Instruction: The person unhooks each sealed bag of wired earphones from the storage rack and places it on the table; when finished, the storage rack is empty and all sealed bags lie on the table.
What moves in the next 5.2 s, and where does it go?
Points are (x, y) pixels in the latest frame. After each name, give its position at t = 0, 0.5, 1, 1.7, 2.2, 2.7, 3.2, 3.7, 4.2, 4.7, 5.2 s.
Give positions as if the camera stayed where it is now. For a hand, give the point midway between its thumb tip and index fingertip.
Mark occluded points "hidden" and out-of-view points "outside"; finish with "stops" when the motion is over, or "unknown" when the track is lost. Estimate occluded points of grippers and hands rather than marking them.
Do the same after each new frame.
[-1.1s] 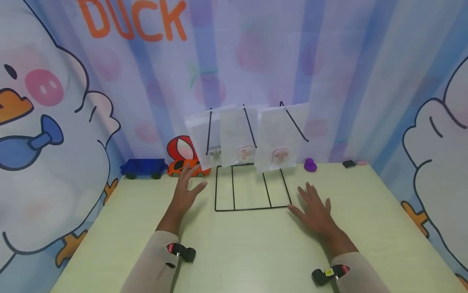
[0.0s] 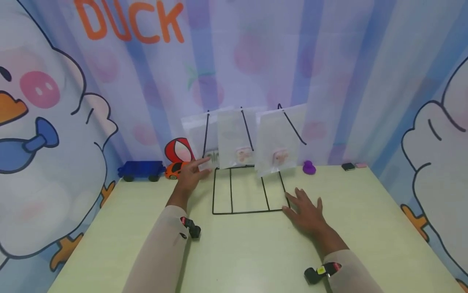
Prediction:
sealed bag with dark earphones: (203, 142) (203, 142) (207, 143) (206, 152) (206, 162) (206, 171) (207, 179) (205, 190) (205, 195) (201, 198) (203, 203)
left hand: (213, 162) (216, 163) (211, 166) (209, 173) (206, 184) (205, 193) (205, 203) (202, 215) (200, 221) (197, 225) (196, 225)

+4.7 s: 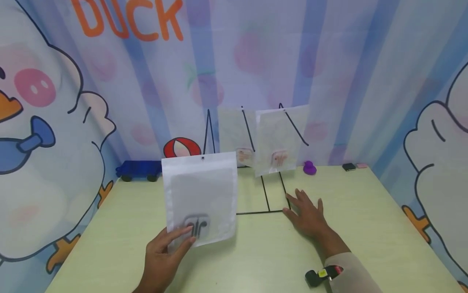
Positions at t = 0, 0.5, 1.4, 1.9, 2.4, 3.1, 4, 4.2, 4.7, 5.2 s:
sealed bag with dark earphones: (201, 199) (204, 205) (186, 201) (185, 208) (185, 209) (187, 210) (178, 207) stops
left hand: (196, 227) (195, 226) (180, 208) (179, 213) (178, 213) (176, 214) (219, 199) (226, 197) (228, 175) (230, 161)

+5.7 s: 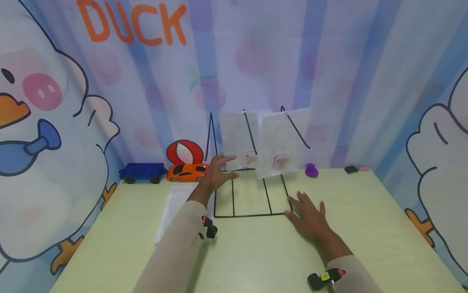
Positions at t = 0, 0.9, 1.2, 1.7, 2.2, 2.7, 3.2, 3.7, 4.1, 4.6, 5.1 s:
sealed bag with pink earphones: (240, 141) (241, 142) (240, 142) (242, 148) (241, 155) (242, 165) (245, 173) (246, 181) (248, 185) (250, 192) (250, 200)
left hand: (237, 164) (242, 165) (239, 166) (233, 170) (232, 177) (235, 182) (238, 184) (237, 193) (238, 199) (241, 206) (239, 213)

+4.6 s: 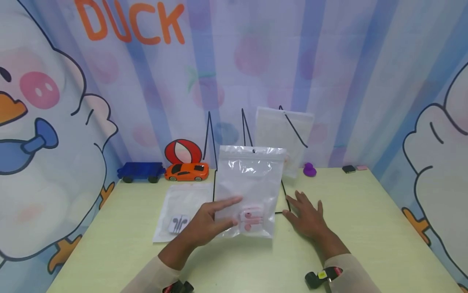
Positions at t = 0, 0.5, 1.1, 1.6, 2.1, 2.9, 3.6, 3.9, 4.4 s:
sealed bag with pink earphones: (249, 191) (248, 199) (236, 207) (207, 206) (184, 209) (150, 208) (143, 208) (142, 212) (138, 212)
left hand: (239, 205) (237, 212) (226, 214) (200, 208) (181, 210) (148, 206) (142, 206) (144, 208) (140, 209)

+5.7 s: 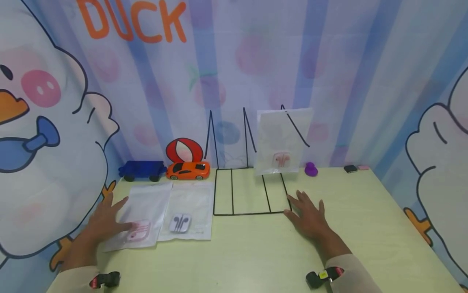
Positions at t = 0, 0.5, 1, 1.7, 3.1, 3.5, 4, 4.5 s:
left hand: (139, 206) (165, 195) (197, 192) (229, 195) (242, 198) stops

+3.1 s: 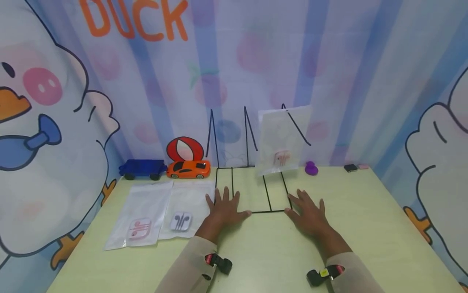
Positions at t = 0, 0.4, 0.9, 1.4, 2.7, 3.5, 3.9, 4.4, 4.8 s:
sealed bag with pink earphones: (282, 141) (282, 141) (282, 141) (283, 140) (287, 149) (294, 160) (299, 167) (303, 176) (306, 180)

